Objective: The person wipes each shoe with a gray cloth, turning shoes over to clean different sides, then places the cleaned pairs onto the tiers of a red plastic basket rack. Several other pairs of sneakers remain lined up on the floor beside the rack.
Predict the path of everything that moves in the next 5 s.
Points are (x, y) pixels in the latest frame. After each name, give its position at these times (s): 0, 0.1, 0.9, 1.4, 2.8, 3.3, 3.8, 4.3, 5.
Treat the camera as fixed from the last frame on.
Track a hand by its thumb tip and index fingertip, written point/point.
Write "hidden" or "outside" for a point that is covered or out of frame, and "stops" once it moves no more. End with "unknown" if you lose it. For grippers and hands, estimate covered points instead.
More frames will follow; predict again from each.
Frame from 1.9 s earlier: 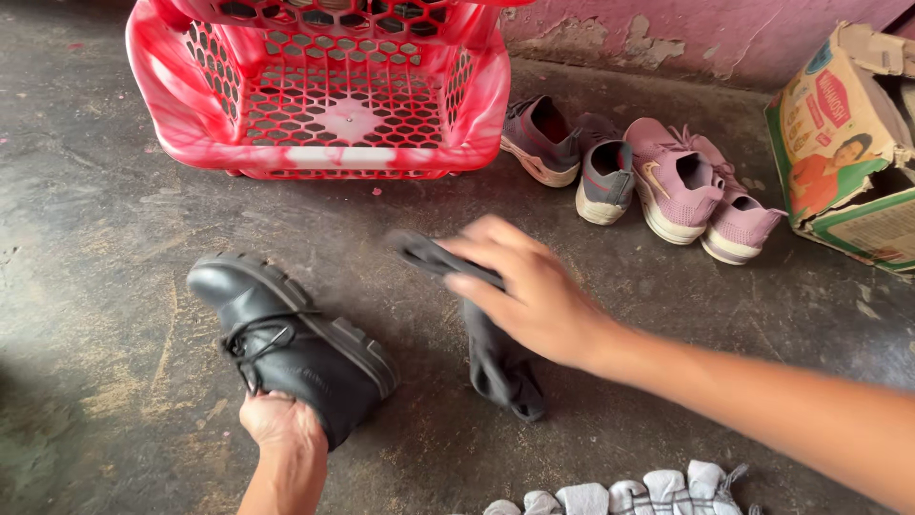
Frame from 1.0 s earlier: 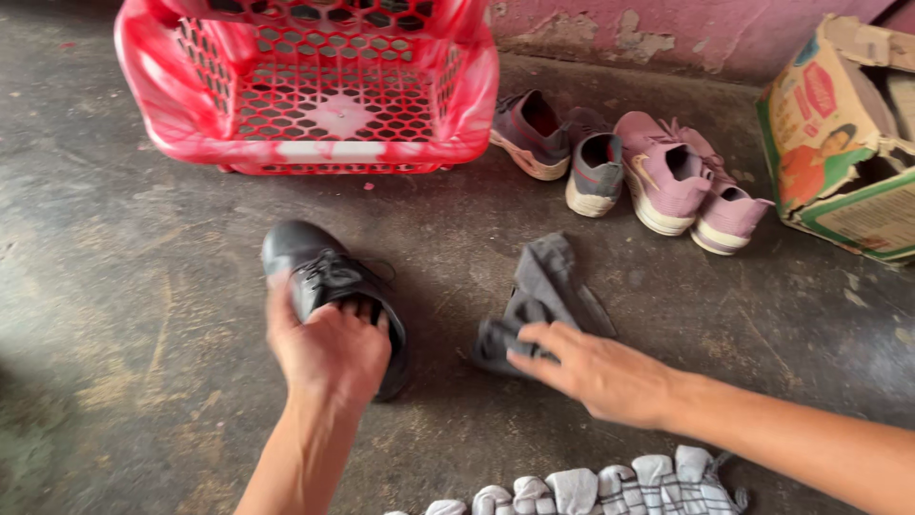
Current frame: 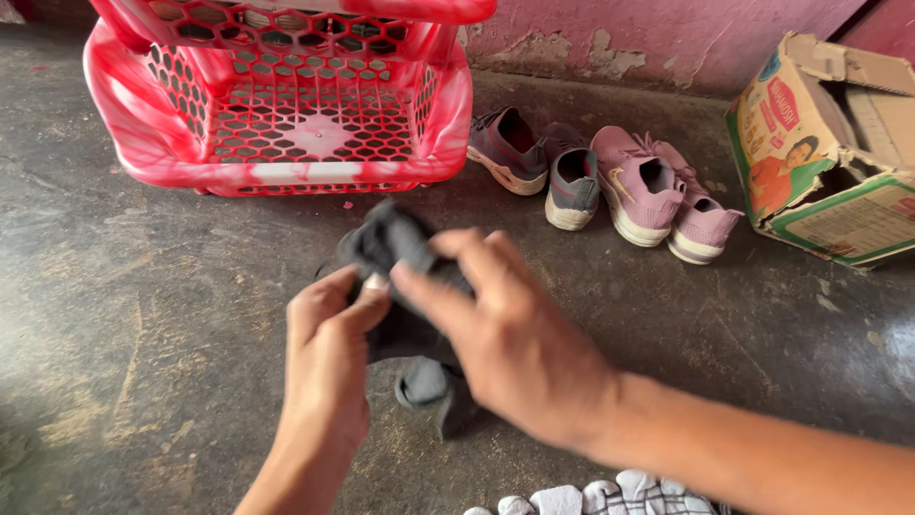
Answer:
black leather lace-up shoe: (389, 322) (375, 315) (312, 258) (306, 258) (371, 345) (374, 366) (382, 276) hidden outside
gray cloth: (415, 300) (401, 286) (371, 339) (410, 340) (520, 347) (473, 328) (528, 380) hidden hidden
left hand: (380, 284)/(381, 265) (374, 284)/(381, 269) (250, 254)/(281, 244) (288, 241)/(302, 228) (338, 442)/(329, 422) (368, 344)/(372, 345) (328, 254)/(380, 254) unknown
right hand: (449, 320)/(411, 276) (438, 348)/(406, 312) (365, 393)/(341, 345) (390, 290)/(326, 252) (561, 334)/(515, 289) (471, 352)/(408, 307) (538, 376)/(516, 336) unknown

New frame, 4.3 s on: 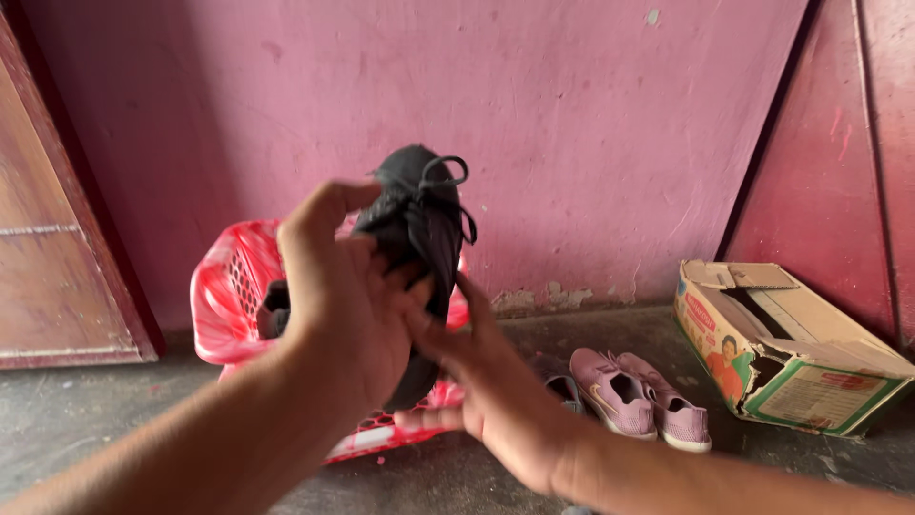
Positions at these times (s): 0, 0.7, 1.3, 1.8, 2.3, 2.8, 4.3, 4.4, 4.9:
black leather lace-up shoe: (415, 257) (452, 172) (427, 168) (422, 172) (404, 199) (402, 243) (398, 242) (397, 246) (399, 235)
black leather lace-up shoe: (384, 291) (384, 291) (384, 291) (395, 300) (388, 290) (360, 268) (352, 276) (352, 280) (352, 269)
left hand: (366, 192)/(419, 217) (363, 251)/(368, 262) (350, 298)/(353, 289) (379, 335)/(394, 302) (384, 317)/(382, 290) (359, 301)/(362, 273) (309, 325)/(323, 280) (312, 325)/(327, 289) (308, 317)/(298, 283)
right hand: (413, 311)/(432, 270) (462, 141)/(469, 176) (422, 162)/(448, 159) (414, 165)/(449, 166) (398, 197)/(434, 188) (405, 241)/(428, 229) (367, 309)/(378, 288) (369, 310)/(379, 287) (370, 280)/(380, 254)

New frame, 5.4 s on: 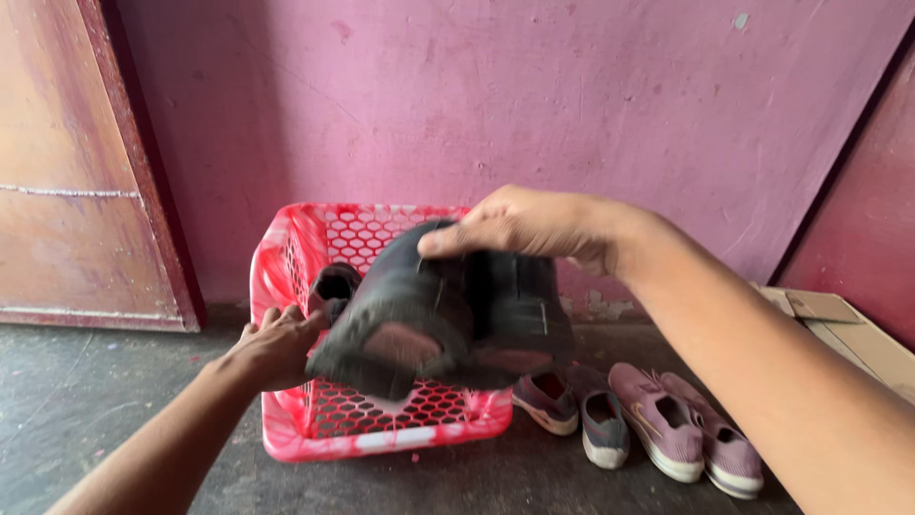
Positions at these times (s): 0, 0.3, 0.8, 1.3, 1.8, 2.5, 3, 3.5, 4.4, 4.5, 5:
black leather lace-up shoe: (515, 315) (459, 430) (406, 374) (389, 369) (404, 382) (406, 383) (384, 394) stops
black leather lace-up shoe: (400, 315) (376, 443) (362, 416) (349, 390) (352, 405) (349, 400) stops
left hand: (317, 371)/(325, 307) (297, 389)/(320, 327) (294, 365)/(325, 317) (307, 365)/(326, 316) (325, 353)/(332, 325) (332, 358)/(337, 327) (302, 397)/(324, 338) outside outside outside outside
right hand: (436, 251)/(447, 275) (382, 433)/(415, 403) (378, 433)/(391, 399) (365, 402)/(373, 384) (370, 428)/(374, 405) (362, 424)/(372, 394) (344, 426)/(336, 400) (253, 450)/(203, 482) outside outside outside

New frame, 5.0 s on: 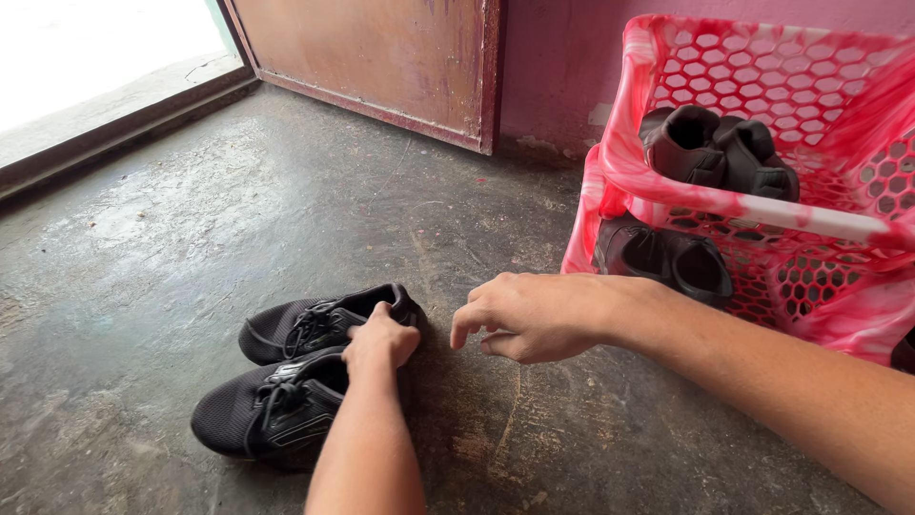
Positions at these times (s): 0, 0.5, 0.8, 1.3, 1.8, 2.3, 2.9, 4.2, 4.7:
dark mesh sneaker: (329, 326) (537, 366) (637, 492) (604, 444) stops
dark mesh sneaker: (283, 411) (418, 380) (517, 443) (494, 385) (494, 385) (494, 385) (494, 385) (517, 445) (532, 456)
left hand: (404, 343)/(380, 305) (544, 411)/(542, 408) (656, 469)/(662, 443) (628, 303)/(722, 235) (616, 312)/(678, 246) (626, 306)/(664, 267) (500, 389)/(506, 360) (526, 424)/(524, 397) (517, 457)/(491, 425)
right hand: (485, 353)/(459, 350) (541, 302)/(521, 293) (679, 230)/(650, 197) (745, 226)/(745, 199) (753, 211)/(737, 191) (767, 300)/(730, 239) outside (789, 364)/(764, 332) (790, 352)/(765, 323)

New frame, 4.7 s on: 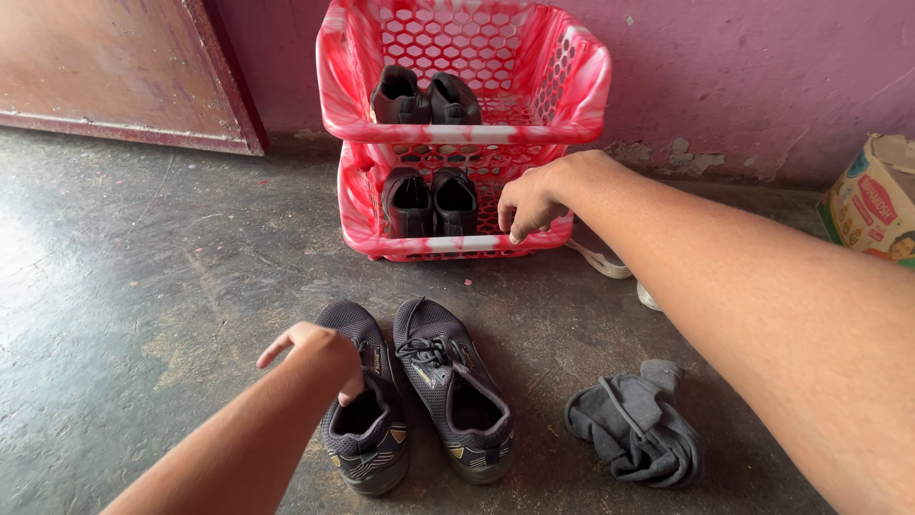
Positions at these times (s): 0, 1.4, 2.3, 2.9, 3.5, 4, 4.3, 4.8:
gray cloth: (635, 426) (635, 426) (618, 416) (643, 424) (652, 427) (664, 398) (605, 331) (528, 337)
dark mesh sneaker: (450, 388) (450, 388) (424, 385) (425, 366) (424, 365) (485, 420) (503, 441) (506, 475)
dark mesh sneaker: (360, 398) (313, 387) (375, 355) stops
left hand: (344, 402)/(317, 386) (264, 370)/(284, 337) (461, 389)/(475, 383) (404, 372)/(398, 381) (421, 335)/(415, 338) (490, 418)/(493, 409) (498, 449)/(503, 418) (507, 456)/(525, 417)
right hand: (519, 243)/(509, 230) (550, 250)/(538, 237) (645, 474)/(630, 430) (600, 431)/(554, 389) (640, 441)/(612, 417) (676, 373)/(701, 355) (610, 244)/(609, 253) (495, 372)/(495, 368)

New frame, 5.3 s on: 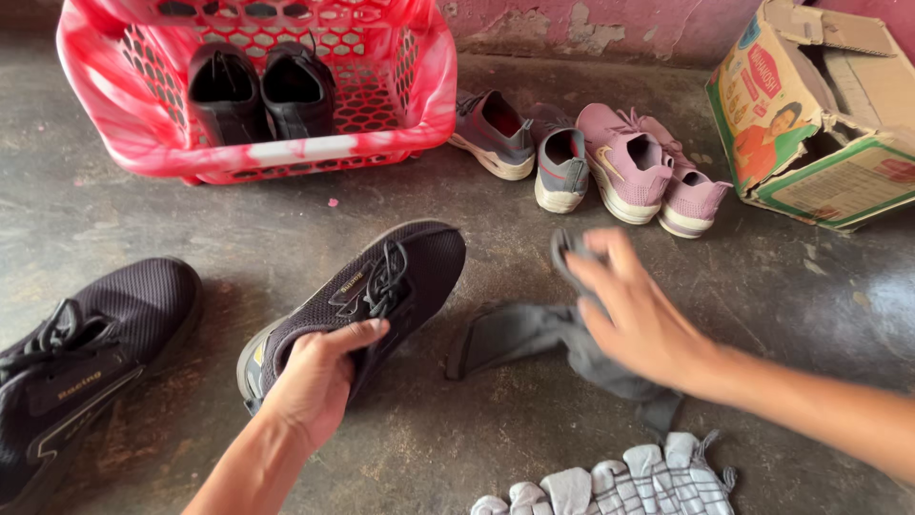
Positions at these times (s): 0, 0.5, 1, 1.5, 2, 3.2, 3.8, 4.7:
gray cloth: (579, 340) (458, 323) (463, 358) (473, 345) (513, 311) (436, 306) (452, 330) (477, 313)
dark mesh sneaker: (357, 318) (368, 328) (355, 356) (361, 349) (375, 343) (412, 283) (363, 277) (278, 339)
left hand: (380, 322)/(389, 316) (396, 367)/(399, 353) (408, 380)/(410, 365) (406, 380)/(409, 364) (404, 380)/(409, 364) (375, 308)/(393, 284) (305, 288)/(337, 270) (213, 378)/(264, 328)
right hand: (583, 303)/(565, 257) (394, 372)/(340, 333) (437, 310)/(408, 282) (443, 287)/(447, 272) (496, 272)/(466, 253) (483, 302)/(423, 275) (462, 391)/(373, 373) (516, 368)/(443, 355)

